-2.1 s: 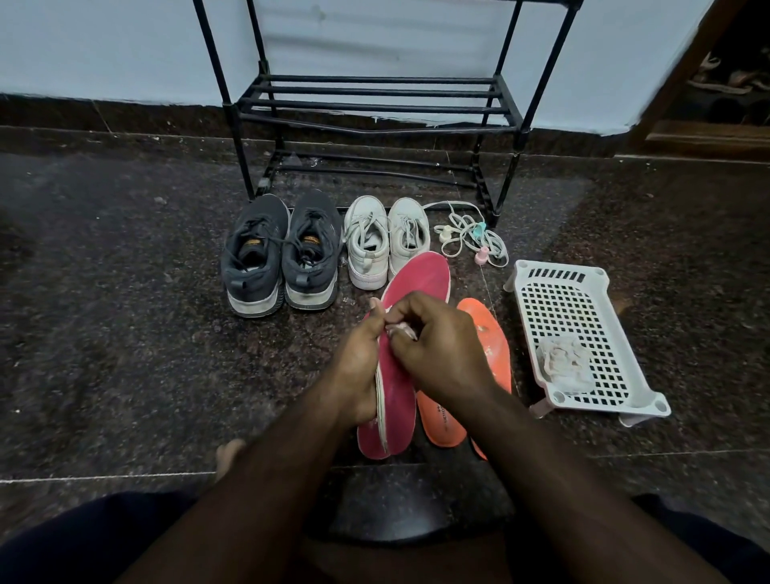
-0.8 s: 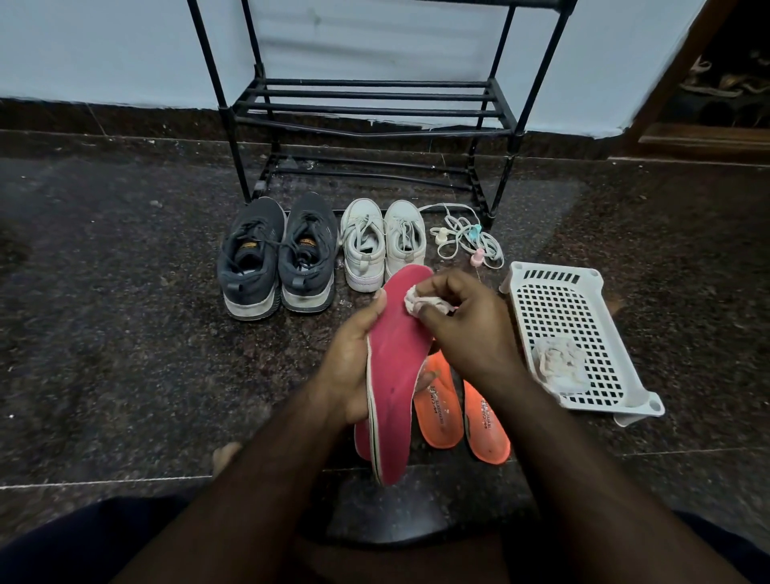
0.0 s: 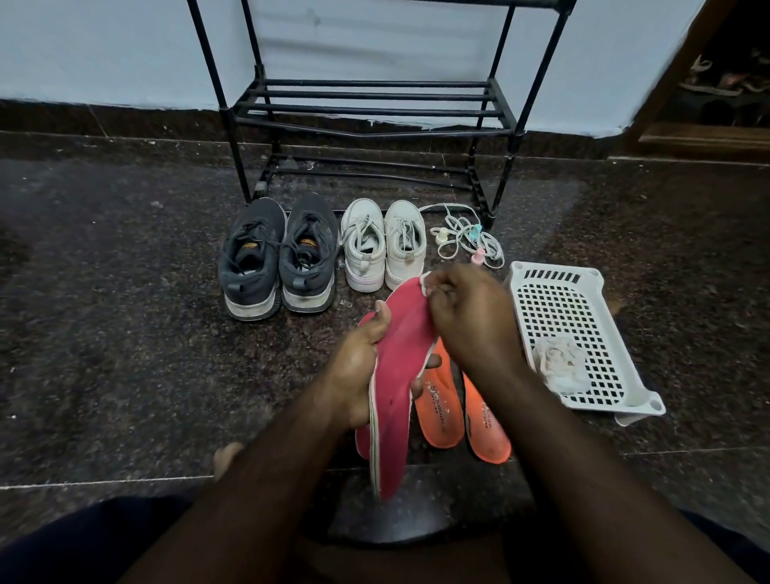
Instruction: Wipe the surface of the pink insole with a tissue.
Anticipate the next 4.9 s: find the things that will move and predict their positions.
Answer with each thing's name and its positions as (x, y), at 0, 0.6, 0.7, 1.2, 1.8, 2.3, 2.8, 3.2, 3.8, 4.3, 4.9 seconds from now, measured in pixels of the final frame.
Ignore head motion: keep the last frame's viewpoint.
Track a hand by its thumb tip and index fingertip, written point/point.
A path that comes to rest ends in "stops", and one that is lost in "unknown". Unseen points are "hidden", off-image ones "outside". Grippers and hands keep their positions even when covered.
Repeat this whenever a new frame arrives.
pink insole with white edge: (397, 376) (394, 379) (399, 382) (418, 391) (414, 392) (412, 391) stops
small white tissue wad: (425, 284) (392, 319) (410, 304) (594, 326) (565, 356) (602, 364) (572, 366) (623, 388) (623, 388) (623, 388) hidden
crumpled soiled tissue: (558, 359) (558, 359) (558, 359) (558, 359) (564, 363) (599, 369) (604, 372) (608, 374) (616, 378) stops
small white tissue wad: hidden hidden hidden hidden hidden hidden hidden hidden hidden (600, 346) (584, 347)
left hand: (385, 301)/(433, 326) (381, 302)/(424, 316) (384, 304)/(434, 319) (399, 314)/(446, 342) (402, 317)/(445, 344) (400, 317)/(442, 344) stops
right hand: (438, 290)/(429, 284) (401, 326)/(392, 317) (419, 313)/(406, 301) (586, 332)/(585, 321) (547, 367)/(549, 345) (600, 358)/(607, 354) (560, 367)/(564, 360) (587, 342)/(586, 342) (605, 342)/(601, 347) (620, 341)/(622, 345) (586, 357)/(577, 341)

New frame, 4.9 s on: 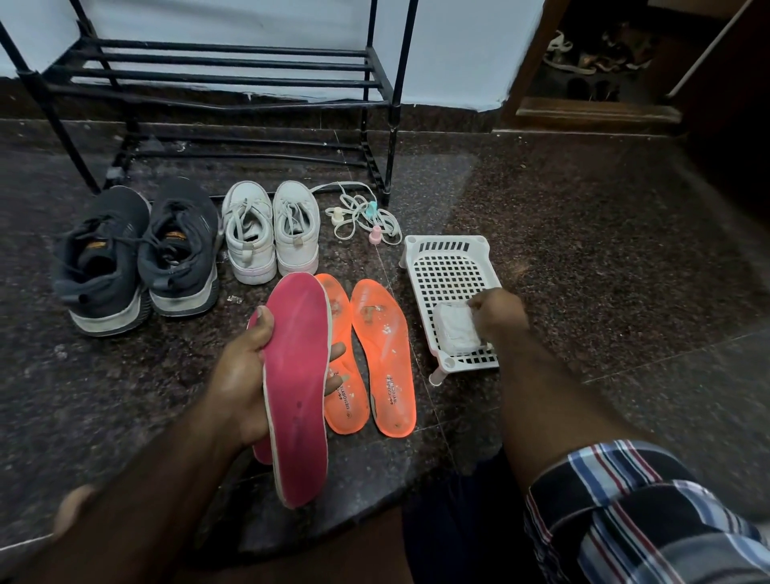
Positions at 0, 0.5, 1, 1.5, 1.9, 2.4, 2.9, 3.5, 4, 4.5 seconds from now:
small white tissue wad: (475, 311) (447, 259) (322, 278) (280, 308) (276, 309) (324, 275) (294, 296) (272, 331) (285, 309) (309, 293)
left hand: (271, 307)/(326, 328) (267, 303)/(324, 325) (267, 299)/(329, 318) (270, 298)/(325, 311) (266, 299)/(323, 312) (260, 295)/(322, 317) (266, 294)/(323, 307) (260, 284)/(307, 309) (259, 294)/(314, 304) (291, 302)/(318, 301)
right hand: (478, 319)/(469, 305) (455, 267)/(446, 248) (323, 278)/(316, 267) (290, 312)/(278, 306) (291, 319)/(279, 317) (314, 280)/(314, 258) (301, 293)/(294, 285) (284, 338)/(269, 335) (291, 305)/(285, 300) (313, 276)/(312, 277)

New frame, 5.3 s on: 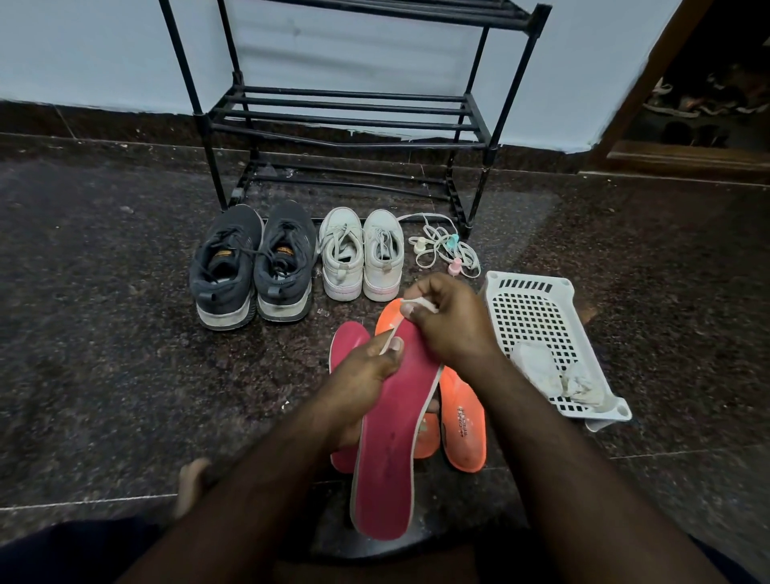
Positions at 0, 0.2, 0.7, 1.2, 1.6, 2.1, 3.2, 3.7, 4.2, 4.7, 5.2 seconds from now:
pink insole with white edge: (395, 415) (395, 415) (394, 406) (388, 374) (387, 378) (380, 373) (380, 368) (376, 370) stops
small white tissue wad: (416, 307) (416, 303) (432, 295) (447, 279) (403, 310) (378, 348) (382, 313) (373, 329) (384, 323) (417, 299) (416, 299)
left hand: (407, 340)/(425, 343) (405, 338)/(424, 341) (400, 331)/(418, 342) (379, 317)/(423, 352) (374, 317)/(423, 343) (380, 305)/(416, 327) (362, 314)/(410, 328) (364, 309)/(408, 334) (368, 309)/(415, 340) (373, 312)/(417, 343) (377, 317)/(412, 347)
right hand: (401, 306)/(406, 301) (415, 295)/(409, 296) (423, 299)/(420, 283) (448, 279)/(438, 264) (411, 306)/(402, 303) (386, 333)/(379, 333) (392, 318)/(387, 307) (380, 331)/(379, 329) (405, 334)/(383, 330) (419, 302)/(417, 298) (420, 302)/(414, 301)

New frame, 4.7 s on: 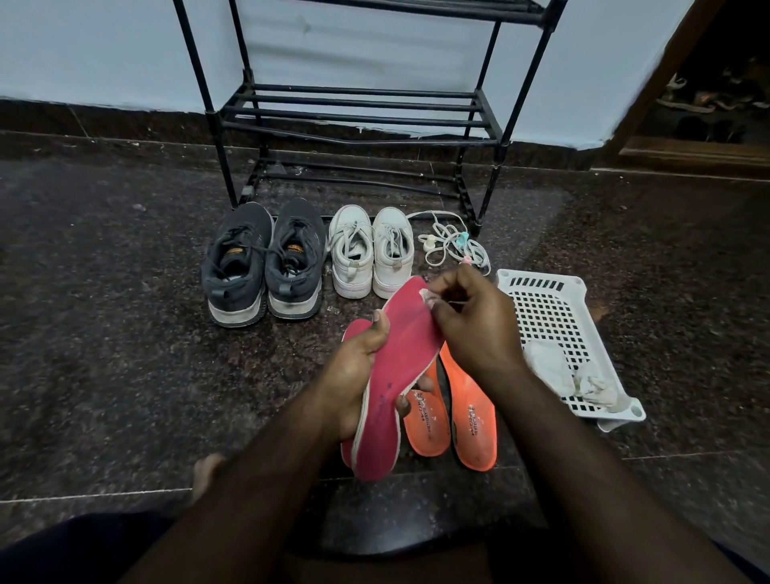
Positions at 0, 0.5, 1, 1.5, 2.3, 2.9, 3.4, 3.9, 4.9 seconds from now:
pink insole with white edge: (392, 373) (389, 373) (394, 370) (389, 372) (390, 377) (363, 327) (371, 308) (366, 299) (372, 301)
small white tissue wad: (430, 297) (429, 297) (446, 286) (409, 315) (434, 295) (391, 330) (395, 309) (369, 345) (378, 327)
left hand: (386, 310)/(429, 342) (390, 315)/(424, 345) (385, 315)/(423, 349) (384, 313)/(421, 341) (394, 314)/(430, 350) (336, 284)/(394, 302) (369, 303)/(397, 304) (358, 299)/(395, 313) (365, 304)/(404, 316)
right hand: (432, 300)/(431, 296) (433, 300)/(428, 299) (452, 283)/(443, 269) (414, 315)/(405, 303) (430, 301)/(426, 297) (371, 341)/(385, 320) (409, 302)/(404, 285) (381, 351)/(374, 349) (389, 319)/(384, 319)

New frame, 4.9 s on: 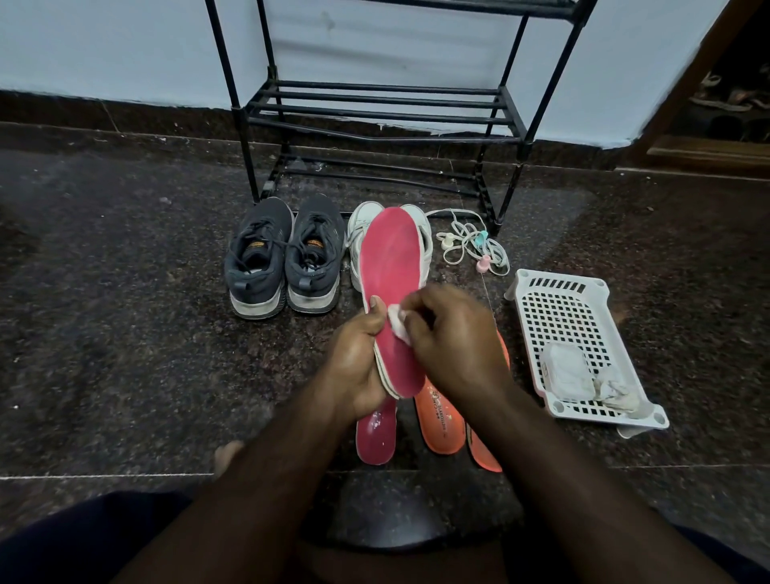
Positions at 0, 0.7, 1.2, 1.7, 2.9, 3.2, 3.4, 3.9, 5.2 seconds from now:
pink insole with white edge: (392, 297) (387, 298) (382, 300) (370, 298) (392, 306) (386, 304) (392, 309) (397, 317) (401, 315)
small white tissue wad: (398, 323) (386, 345) (383, 363) (380, 363) (418, 320) (408, 324) (407, 301) (406, 314) (408, 329)
left hand: (385, 300)/(424, 313) (375, 298)/(418, 310) (371, 299)/(413, 316) (359, 291)/(399, 298) (398, 305)/(415, 308) (387, 298)/(412, 304) (394, 305)/(413, 303) (397, 312)/(419, 314) (395, 311)/(415, 311)
right hand: (409, 315)/(404, 315) (397, 349)/(384, 341) (385, 356)/(373, 346) (387, 360)/(375, 350) (427, 321)/(416, 308) (410, 323)/(407, 311) (414, 303)/(413, 287) (414, 321)/(406, 318) (409, 330)/(399, 332)

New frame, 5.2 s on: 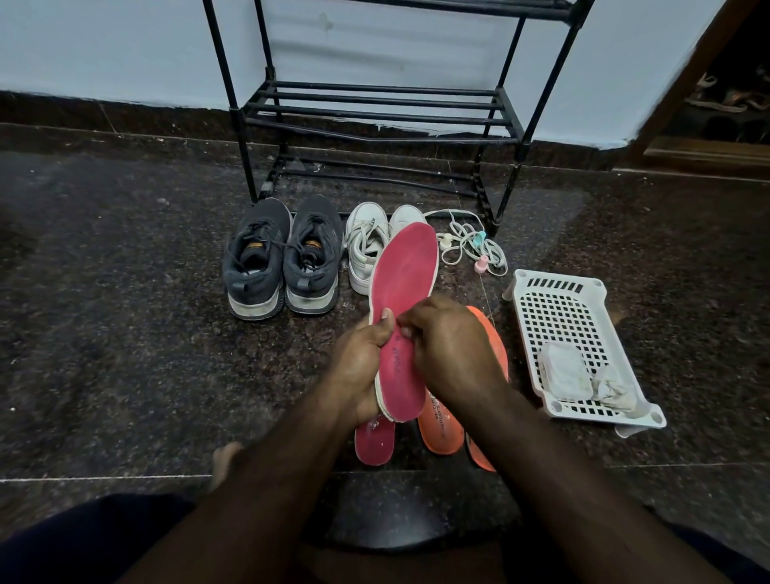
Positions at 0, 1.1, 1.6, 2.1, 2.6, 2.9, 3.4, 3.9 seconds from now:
pink insole with white edge: (399, 315) (389, 302) (387, 304) (378, 299) (371, 297) (375, 299) (385, 305) (379, 309)
small white tissue wad: (407, 330) (389, 344) (382, 351) (386, 352) (418, 330) (386, 340) (387, 340) (375, 371)
left hand: (394, 311)/(413, 312) (385, 303)/(399, 320) (382, 300)/(403, 314) (371, 296)/(399, 308) (368, 294)/(398, 298) (373, 294)/(404, 304) (379, 302)/(402, 311) (379, 303)/(405, 315)
right hand: (407, 331)/(398, 332) (393, 331)/(392, 334) (395, 347)/(384, 345) (401, 351)/(385, 346) (420, 322)/(425, 300) (390, 338)/(378, 331) (397, 338)/(388, 337) (388, 362)/(375, 364)

